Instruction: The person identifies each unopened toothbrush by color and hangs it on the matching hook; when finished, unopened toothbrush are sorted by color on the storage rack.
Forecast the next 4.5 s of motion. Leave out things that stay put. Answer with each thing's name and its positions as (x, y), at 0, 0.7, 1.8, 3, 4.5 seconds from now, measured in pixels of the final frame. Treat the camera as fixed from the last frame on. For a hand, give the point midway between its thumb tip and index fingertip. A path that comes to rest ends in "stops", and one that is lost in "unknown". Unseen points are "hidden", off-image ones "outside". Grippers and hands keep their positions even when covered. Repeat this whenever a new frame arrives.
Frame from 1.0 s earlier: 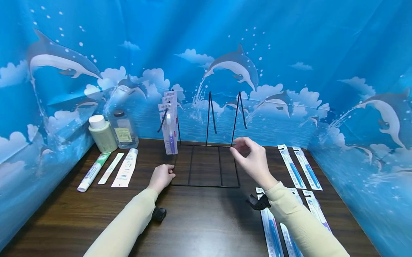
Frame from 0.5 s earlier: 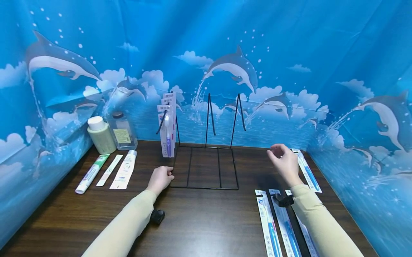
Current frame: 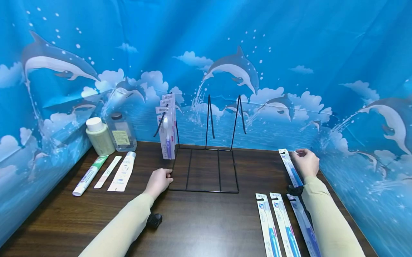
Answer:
blue toothbrush in packaging: (290, 168) (288, 164) (293, 156) (294, 148) (220, 170)
right hand: (291, 152) (284, 158) (294, 150) (300, 129) (219, 150)

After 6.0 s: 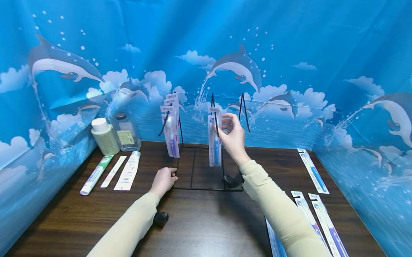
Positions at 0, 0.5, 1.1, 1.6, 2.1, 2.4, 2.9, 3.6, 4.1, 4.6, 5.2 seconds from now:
blue toothbrush in packaging: (215, 137) (213, 126) (211, 121) stops
blue toothbrush in packaging: (313, 171) (313, 171) (313, 171) (313, 171) (313, 171) (313, 171) (311, 169) (309, 166) (308, 164) (305, 162) (315, 150)
right hand: (213, 121) (211, 111) (211, 107) (215, 117) (239, 131) (263, 136) (290, 143) (305, 156) (307, 158) (306, 160) (317, 150)

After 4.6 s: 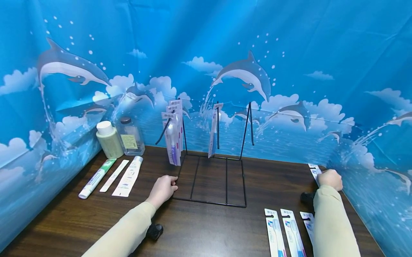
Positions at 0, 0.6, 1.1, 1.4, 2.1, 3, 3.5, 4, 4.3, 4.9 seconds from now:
blue toothbrush in packaging: (318, 178) (329, 166) (340, 167) (339, 162) (323, 148) (259, 166) (231, 176) (222, 170) (221, 166) (221, 161)
right hand: (319, 176) (332, 166) (350, 153) (348, 145) (330, 132) (261, 154) (231, 163) (221, 156) (221, 156) (219, 149)

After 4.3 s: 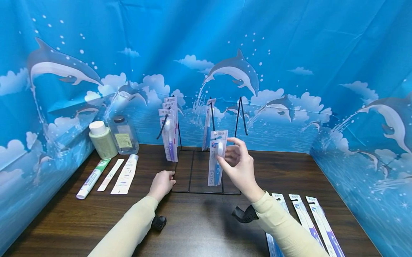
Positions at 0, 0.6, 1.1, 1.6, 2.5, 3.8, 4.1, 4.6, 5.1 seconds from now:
blue toothbrush in packaging: (217, 158) (216, 154) (214, 142) (211, 131) (208, 129) stops
blue toothbrush in packaging: (272, 243) (272, 243) (272, 243) (272, 243) (272, 243) (272, 243) (275, 234) (274, 233) (276, 226)
right hand: (217, 148) (215, 142) (213, 130) (210, 120) (215, 125) (266, 200) (265, 207) (267, 204) (269, 189)

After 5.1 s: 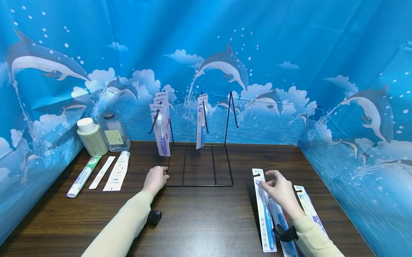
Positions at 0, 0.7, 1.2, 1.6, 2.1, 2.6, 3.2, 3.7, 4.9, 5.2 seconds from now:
blue toothbrush in packaging: (265, 211) (254, 181) (234, 170) (220, 166) (209, 158) (206, 152) (203, 140) (202, 132) stops
right hand: (259, 180) (253, 162) (234, 153) (219, 150) (207, 143) (204, 137) (201, 126) (200, 117) (210, 130) (222, 141)

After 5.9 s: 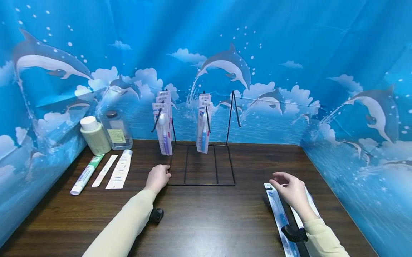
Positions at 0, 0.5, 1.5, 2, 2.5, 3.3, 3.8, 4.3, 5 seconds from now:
blue toothbrush in packaging: (281, 219) (282, 220) (282, 215) (273, 195) (263, 175) (234, 157) (222, 148) (225, 145) (229, 131)
right hand: (268, 178) (270, 193) (273, 186) (275, 166) (268, 155) (244, 138) (237, 134) (234, 130) (231, 115)

